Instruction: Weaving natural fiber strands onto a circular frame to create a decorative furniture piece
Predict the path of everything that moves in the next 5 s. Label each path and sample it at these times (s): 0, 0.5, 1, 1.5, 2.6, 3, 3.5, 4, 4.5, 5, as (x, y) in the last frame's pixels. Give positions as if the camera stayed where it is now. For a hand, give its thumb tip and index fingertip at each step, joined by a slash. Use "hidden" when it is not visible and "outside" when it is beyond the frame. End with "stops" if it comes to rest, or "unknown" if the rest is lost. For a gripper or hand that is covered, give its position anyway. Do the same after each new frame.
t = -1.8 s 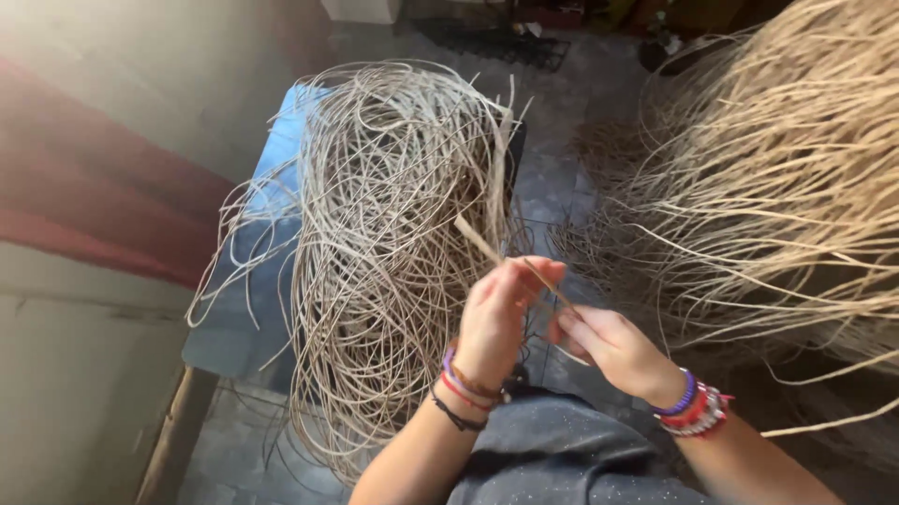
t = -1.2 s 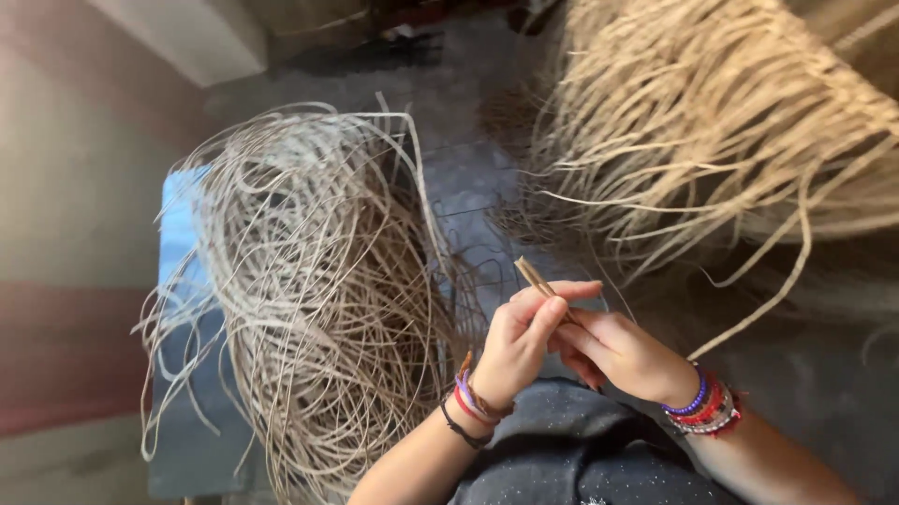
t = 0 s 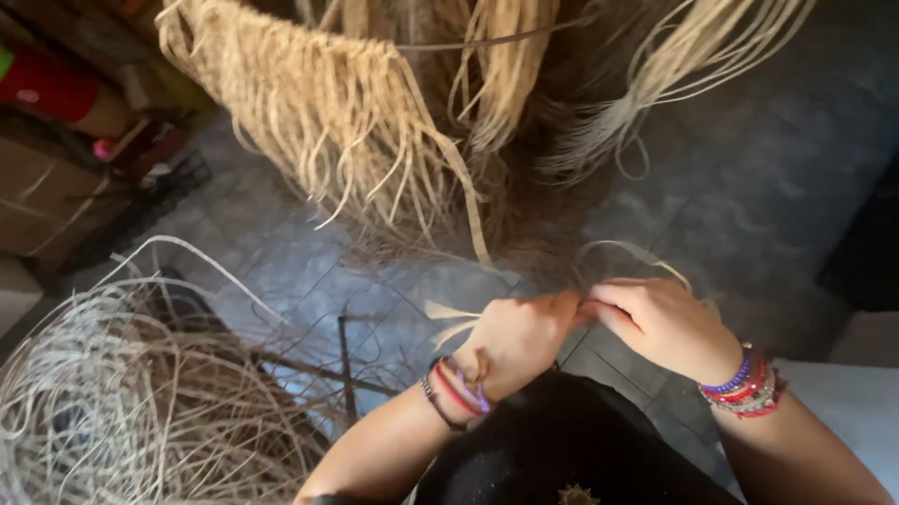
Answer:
thin tan fiber strands: (582, 300) (648, 296) (637, 276) (567, 226) (524, 143) (512, 117) (494, 28) (516, 56) (545, 72) (522, 72)
left hand: (574, 315)/(560, 311) (645, 323)/(629, 276) (637, 308)/(619, 245) (577, 260)/(555, 213) (501, 145)/(501, 138) (468, 114)/(474, 114) (469, 111)/(450, 89) (503, 95)/(495, 102) (540, 44)/(533, 43) (545, 115)/(542, 92)
right hand: (593, 307)/(607, 318) (655, 309)/(653, 307) (654, 283)/(628, 264) (581, 241)/(557, 223) (551, 151)/(560, 159) (567, 125)/(542, 119) (550, 19)/(536, 13) (528, 69)/(526, 12) (538, 109)/(552, 100) (533, 89)/(531, 95)

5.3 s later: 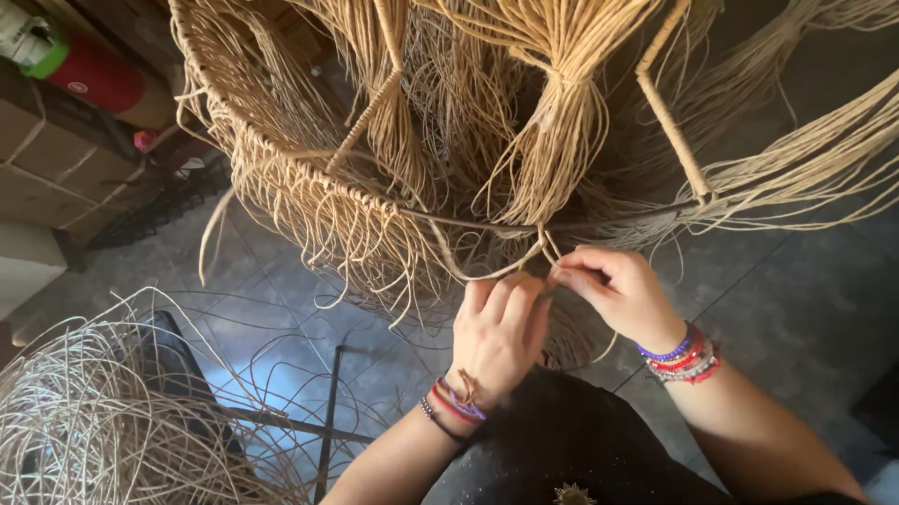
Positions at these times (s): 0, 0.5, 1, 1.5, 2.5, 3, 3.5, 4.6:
thin tan fiber strands: (542, 250) (556, 261) (550, 264) (547, 262) (530, 261) (526, 262) (513, 262) (475, 260)
left hand: (550, 301)/(545, 280) (493, 314)/(503, 349) (549, 327)/(545, 343) (548, 308)/(563, 301) (543, 296)/(540, 312) (539, 303)/(524, 307) (499, 301)/(495, 248) (422, 209)/(449, 260)
right hand: (556, 271)/(553, 274) (566, 269)/(566, 259) (559, 271)/(558, 264) (556, 273)/(555, 265) (538, 269)/(535, 260) (529, 267)/(529, 258) (519, 278)/(514, 273) (495, 271)/(494, 260)

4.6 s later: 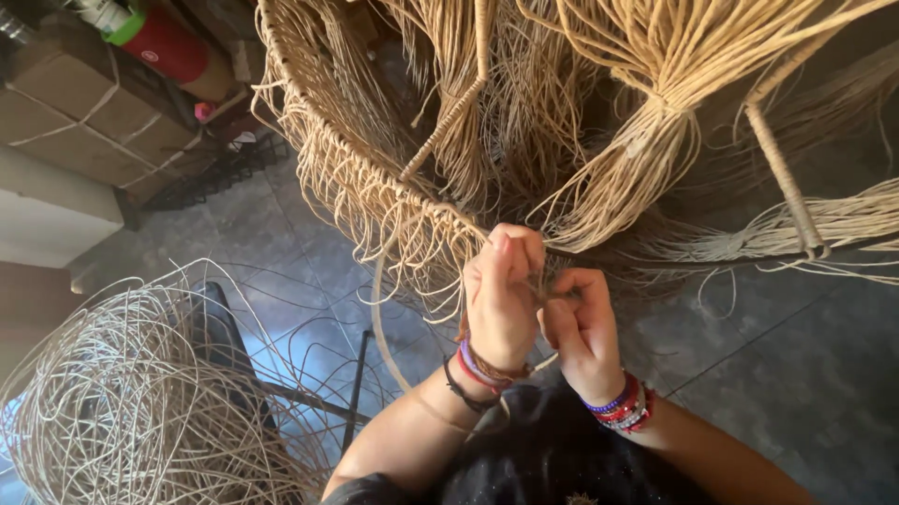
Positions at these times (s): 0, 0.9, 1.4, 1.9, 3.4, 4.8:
thin tan fiber strands: (541, 292) (535, 271) (528, 275) (534, 292) hidden hidden
left hand: (498, 238)/(517, 291) (475, 153)/(484, 207) (459, 157)/(493, 191) (461, 310)/(480, 358) (366, 417)/(394, 420) (264, 392)/(285, 365)
right hand: (557, 302)/(557, 290) (557, 301)/(543, 286) (550, 303)/(534, 296) (536, 337)/(549, 319) (418, 371)/(370, 368) (282, 346)/(282, 362)

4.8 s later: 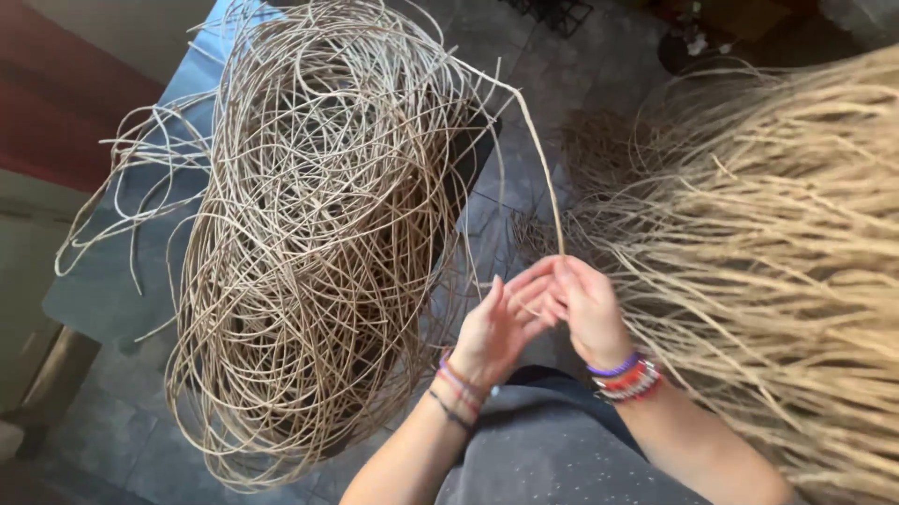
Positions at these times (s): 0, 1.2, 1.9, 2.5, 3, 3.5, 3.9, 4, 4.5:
thin tan fiber strands: hidden hidden hidden (320, 299) (336, 298) (328, 308) (316, 318) (303, 323) (242, 361)
left hand: (502, 278)/(534, 275) (372, 307)/(389, 287) (331, 287)/(315, 277) (291, 316)/(259, 299) (250, 297)/(278, 286) (314, 363)/(326, 361) (165, 359)/(180, 341) (92, 389)/(127, 397) (227, 363)/(274, 362)
right hand: (558, 265)/(534, 269) (473, 337)/(462, 305) (348, 288)/(320, 266) (310, 210)/(286, 226) (382, 285)/(387, 295) (358, 272)/(362, 294) (377, 292)/(398, 302) (394, 282)/(415, 295) (291, 372)/(282, 365)

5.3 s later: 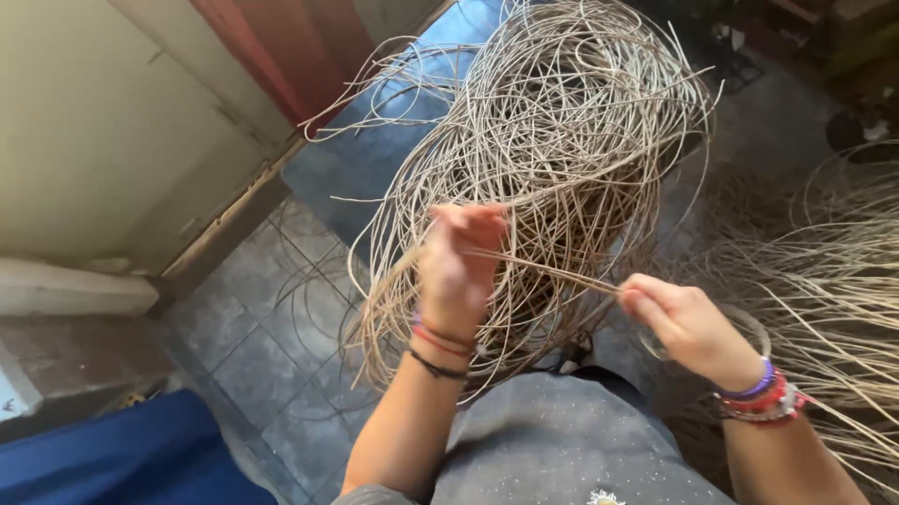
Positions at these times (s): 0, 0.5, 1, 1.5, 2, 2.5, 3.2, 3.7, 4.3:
thin tan fiber strands: (562, 274) (571, 262) (652, 200) (662, 326) (713, 446) outside outside outside outside
left hand: (459, 209)/(485, 228) (509, 206)/(542, 241) (532, 205)/(560, 232) (642, 331)/(620, 342) (702, 391)/(703, 428) (788, 472)/outside outside outside outside
right hand: (622, 300)/(619, 316) (620, 275)/(612, 293) (706, 247)/(681, 265) (712, 294)/(679, 297) (727, 478)/(702, 466) outside outside outside outside

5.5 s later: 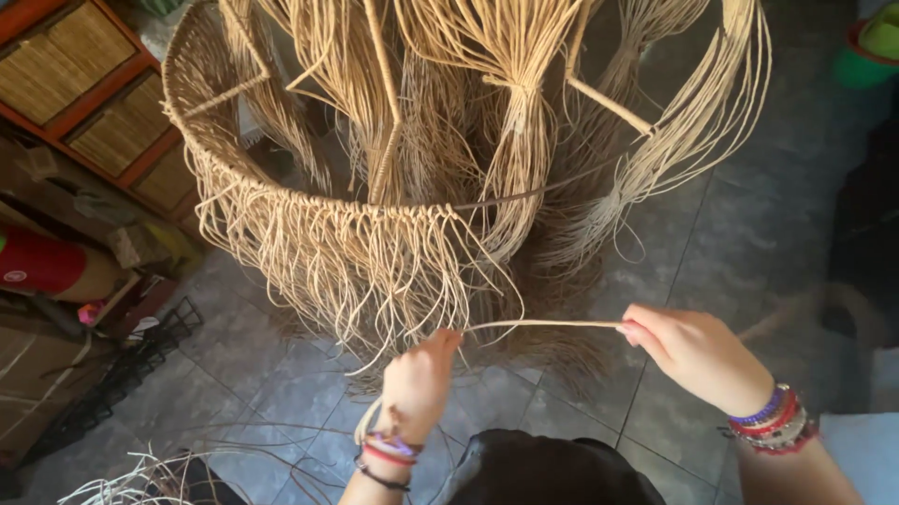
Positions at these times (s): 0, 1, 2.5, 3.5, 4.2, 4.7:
thin tan fiber strands: (548, 323) (574, 333) (547, 189) (603, 187) (591, 213) (587, 205)
left hand: (450, 349)/(464, 336) (553, 343)/(558, 329) (560, 224)/(524, 189) (601, 177)/(593, 174) (581, 257)/(585, 240) (617, 233)/(620, 236)
right hand: (624, 336)/(629, 341) (594, 334)/(606, 339) (557, 173)/(552, 169) (611, 191)/(601, 187) (595, 211)/(593, 205) (597, 208)/(589, 204)

